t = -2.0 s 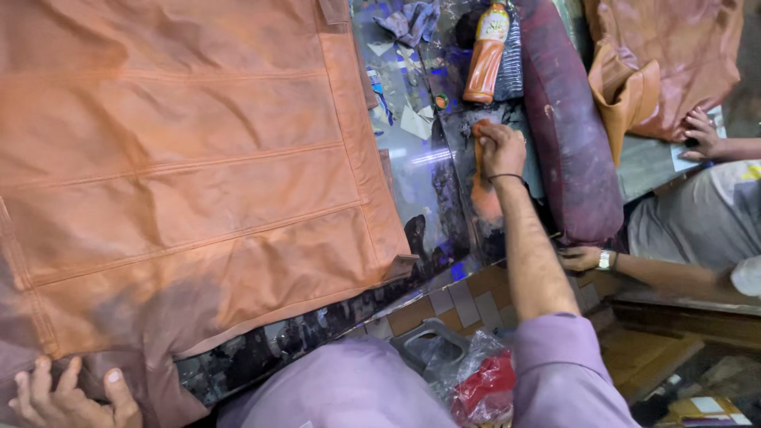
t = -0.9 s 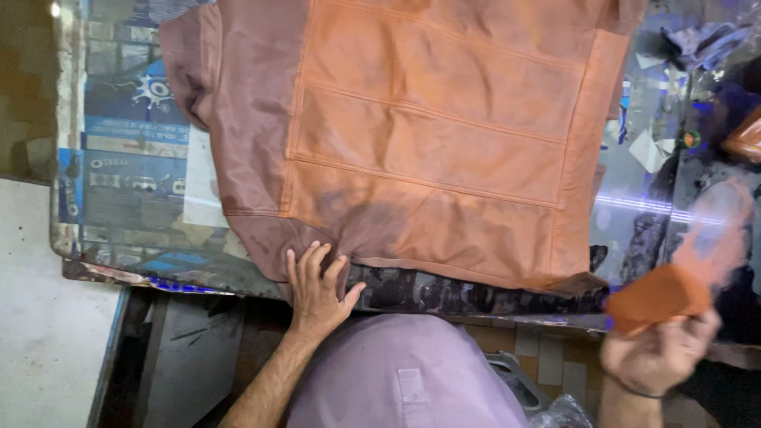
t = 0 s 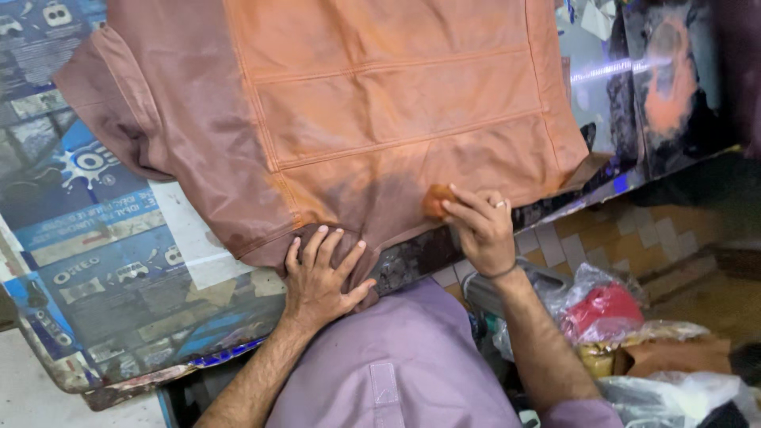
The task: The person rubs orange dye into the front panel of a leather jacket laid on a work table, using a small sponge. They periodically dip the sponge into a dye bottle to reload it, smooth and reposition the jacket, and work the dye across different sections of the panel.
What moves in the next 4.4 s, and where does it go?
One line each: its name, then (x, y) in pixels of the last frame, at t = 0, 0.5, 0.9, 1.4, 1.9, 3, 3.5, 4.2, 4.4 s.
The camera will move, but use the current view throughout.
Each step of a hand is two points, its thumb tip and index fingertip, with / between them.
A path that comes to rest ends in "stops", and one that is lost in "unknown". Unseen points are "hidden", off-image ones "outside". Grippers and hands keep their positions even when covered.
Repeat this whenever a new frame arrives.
small orange sponge: (439, 200) (373, 179) (399, 134) (366, 161) (334, 160) (353, 131) (309, 132) (357, 107) (374, 102)
left hand: (371, 284)/(360, 243) (357, 254)/(330, 210) (347, 242)/(320, 196) (338, 230)/(311, 181) (329, 219)/(301, 169) (310, 189)/(304, 167) (307, 186)/(302, 162) (300, 181)/(295, 158) (299, 180)/(294, 157)
right hand: (449, 222)/(448, 207) (388, 195)/(374, 189) (397, 155)/(385, 145) (377, 179)/(364, 169) (349, 175)/(334, 167) (360, 146)/(351, 137) (338, 145)/(325, 129) (371, 129)/(353, 117) (372, 124)/(360, 113)

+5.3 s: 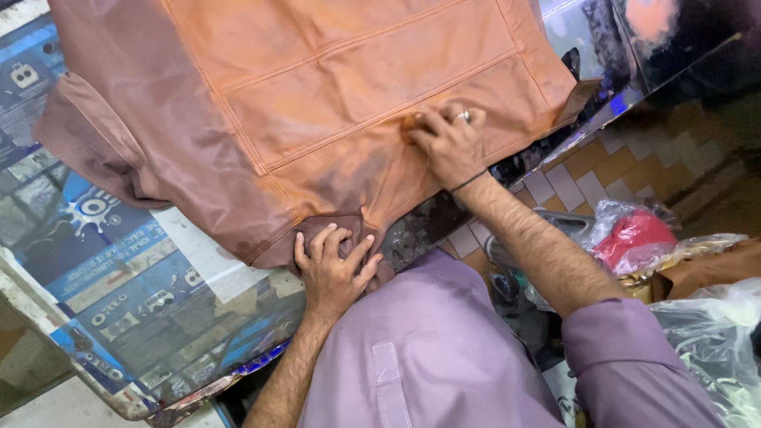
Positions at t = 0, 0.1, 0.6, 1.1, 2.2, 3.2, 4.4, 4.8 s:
small orange sponge: (414, 125) (398, 135) (411, 127) (444, 142) (240, 180) (223, 168) (404, 96) (488, 66)
left hand: (378, 259)/(368, 239) (377, 259)/(368, 239) (373, 259)/(364, 240) (375, 261)/(366, 242) (276, 245)/(204, 170) (264, 251)/(183, 188) (270, 245)/(197, 183) (285, 234)/(215, 171)
right hand: (414, 148)/(404, 140) (406, 154)/(394, 148) (409, 149)/(399, 146) (447, 157)/(436, 149) (258, 192)/(241, 188) (244, 180)/(218, 174) (404, 103)/(394, 100) (490, 77)/(481, 70)

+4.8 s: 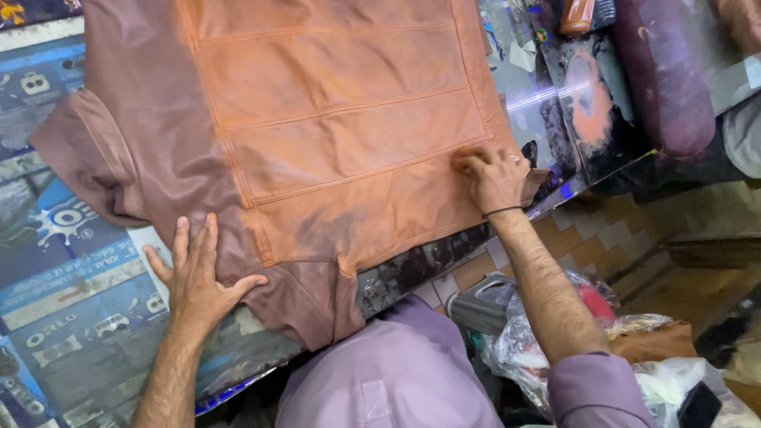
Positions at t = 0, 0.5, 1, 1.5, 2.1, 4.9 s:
small orange sponge: (466, 159) (594, 88) (630, 114) (629, 90) (638, 84) (605, 94)
orange dye bottle: (578, 14) (578, 14) (578, 14) (578, 14) outside (551, 40)
left hand: (267, 285)/(211, 218) (332, 221)/(290, 195) (579, 113)/(577, 84) outside outside (643, 13)/outside
right hand: (467, 169)/(460, 162) (591, 99)/(600, 87) (635, 120)/(641, 110) (630, 97)/(640, 86) (636, 94)/(649, 80) (605, 100)/(614, 89)

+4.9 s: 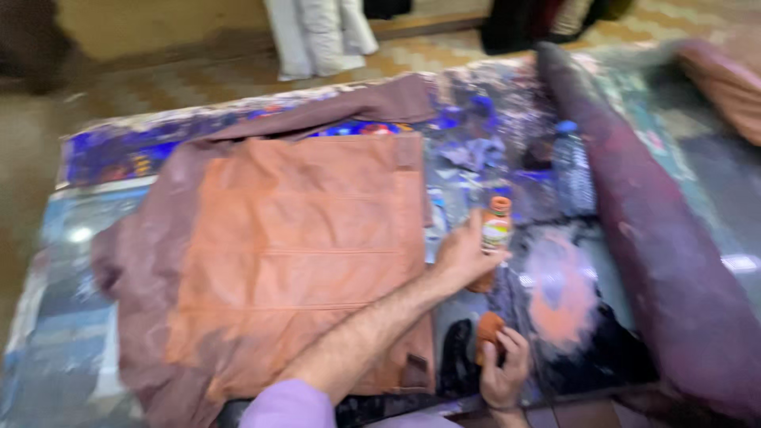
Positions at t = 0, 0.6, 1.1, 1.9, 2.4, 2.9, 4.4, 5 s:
left hand: (507, 253)/(482, 217) (534, 258)/(513, 210) (539, 258)/(518, 211) (528, 265)/(537, 226) (520, 262)/(532, 224) (518, 262)/(531, 220) (523, 258)/(530, 227) (527, 256)/(533, 227)

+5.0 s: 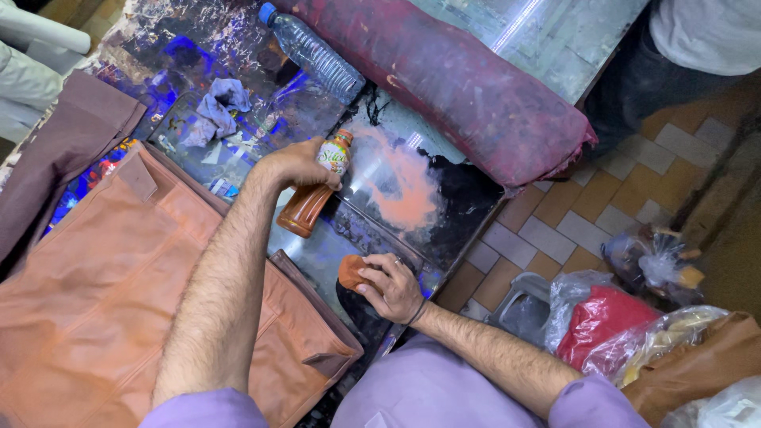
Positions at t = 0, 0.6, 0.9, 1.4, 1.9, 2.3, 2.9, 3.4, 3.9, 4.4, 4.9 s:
small orange sponge: (352, 272) (352, 272) (351, 272) (351, 274) (351, 275) (351, 272) (352, 268) (371, 139) (418, 202) (441, 241) (401, 157)
orange dye bottle: (316, 184) (314, 184) (314, 184) (314, 185) (311, 184) (312, 182) (314, 180) (309, 192) (271, 135) (296, 78) (312, 86)
left hand: (336, 189)/(328, 151) (334, 187)/(328, 152) (334, 189)/(328, 155) (334, 189)/(330, 159) (332, 187)/(329, 155) (333, 186)/(331, 155) (333, 185)/(330, 151) (323, 206)/(338, 157) (287, 137)/(275, 97) (305, 57)/(284, 64) (295, 116)/(250, 106)
right hand: (359, 287)/(362, 271) (359, 286)/(362, 271) (361, 287)/(362, 272) (360, 290)/(361, 274) (358, 291)/(360, 273) (359, 288)/(360, 272) (361, 283)/(363, 266) (373, 123)/(364, 120) (429, 188)/(415, 184) (453, 228)/(441, 221) (405, 174)/(401, 156)

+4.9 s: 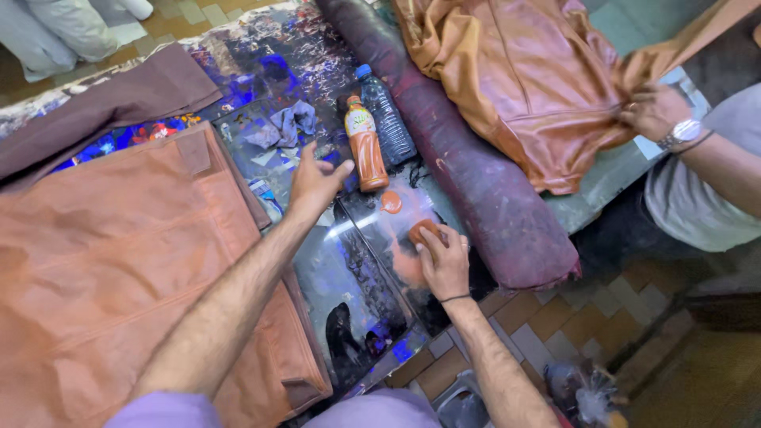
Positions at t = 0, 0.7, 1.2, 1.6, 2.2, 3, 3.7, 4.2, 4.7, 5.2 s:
small orange sponge: (424, 234) (417, 241) (417, 253) (438, 289) (451, 284) (424, 236) (413, 255) outside outside outside
orange dye bottle: (365, 145) (365, 145) (365, 145) (373, 143) (374, 127) stops
left hand: (350, 168)/(312, 144) outside/(208, 420) (276, 370)/(260, 357) (388, 151)/(346, 142) (389, 142)/(352, 121) (258, 338)/(238, 311) outside outside outside outside
right hand: (422, 250)/(425, 233) (417, 252)/(413, 239) (417, 262)/(420, 245) (436, 296)/(442, 278) (450, 291)/(454, 273) (427, 244)/(423, 232) (415, 252)/(415, 243) outside outside outside

